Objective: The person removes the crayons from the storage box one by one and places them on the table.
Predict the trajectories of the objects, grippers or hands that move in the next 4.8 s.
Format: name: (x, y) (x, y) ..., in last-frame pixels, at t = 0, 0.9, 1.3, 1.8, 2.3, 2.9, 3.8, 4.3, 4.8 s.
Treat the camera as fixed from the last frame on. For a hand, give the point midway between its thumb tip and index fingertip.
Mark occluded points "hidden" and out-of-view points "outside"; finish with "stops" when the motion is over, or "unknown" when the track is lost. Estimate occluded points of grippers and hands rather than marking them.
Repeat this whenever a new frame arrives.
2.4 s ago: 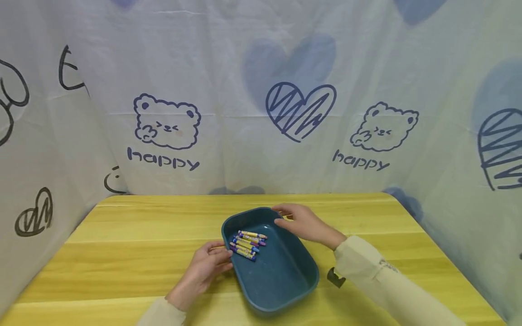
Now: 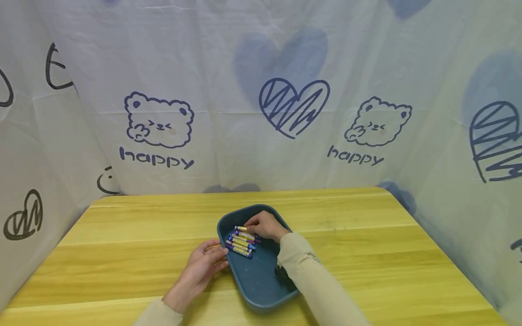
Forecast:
white crayon with yellow wrapper: (247, 230) (247, 218) (259, 201) (284, 193) (301, 205) (303, 222) (302, 227) stops
right hand: (245, 225) (247, 212) (258, 198) (281, 191) (297, 201) (299, 218) (297, 222) (296, 222) (299, 216)

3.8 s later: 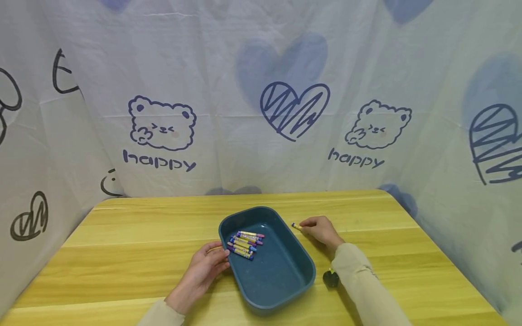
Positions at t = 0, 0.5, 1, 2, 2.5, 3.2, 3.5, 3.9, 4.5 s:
right hand: (298, 224) (297, 223) (300, 218) (271, 201) (252, 206) (244, 218) (243, 222) (245, 226) (246, 228)

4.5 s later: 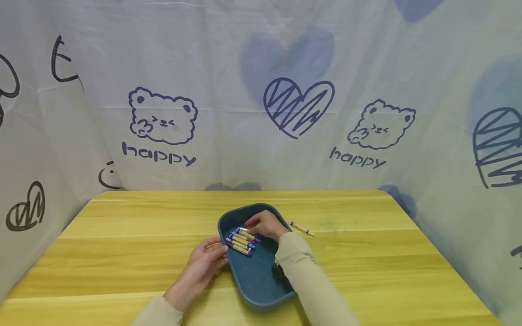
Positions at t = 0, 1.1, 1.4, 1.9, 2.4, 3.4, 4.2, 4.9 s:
pink crayon with yellow wrapper: (249, 232) (251, 231) (248, 225) (250, 210) (269, 186) (304, 206) (314, 223) (313, 227)
right hand: (246, 226) (245, 225) (244, 220) (246, 205) (264, 184) (296, 201) (305, 217) (305, 220)

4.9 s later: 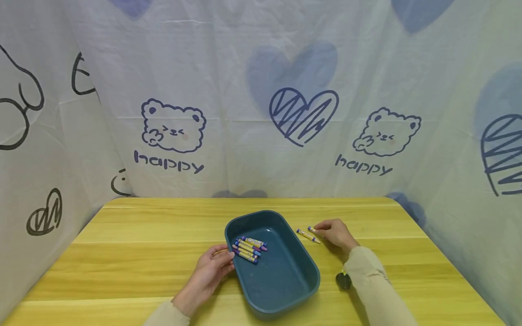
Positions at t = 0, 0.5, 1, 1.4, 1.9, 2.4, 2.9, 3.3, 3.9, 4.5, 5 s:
right hand: (311, 227) (310, 227) (317, 219) (314, 209) (297, 203) (274, 205) (258, 216) (251, 223) (252, 229) (252, 236) (253, 236)

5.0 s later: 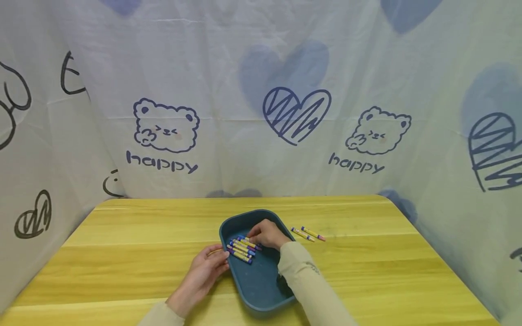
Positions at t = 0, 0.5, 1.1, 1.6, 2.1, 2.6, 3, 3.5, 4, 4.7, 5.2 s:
blue crayon with yellow wrapper: (249, 240) (250, 235) (248, 226) (252, 205) (277, 196) (297, 201) (305, 212) (316, 221) (322, 229) stops
right hand: (248, 235) (247, 230) (245, 221) (250, 203) (272, 195) (292, 198) (299, 208) (310, 216) (316, 224) stops

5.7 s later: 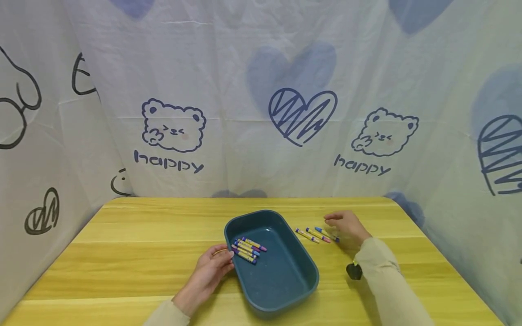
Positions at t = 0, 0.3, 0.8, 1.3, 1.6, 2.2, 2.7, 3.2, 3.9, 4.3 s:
right hand: (321, 217) (313, 206) (293, 201) (271, 203) (259, 212) (251, 225) (251, 231) (249, 235) (250, 237) (250, 232)

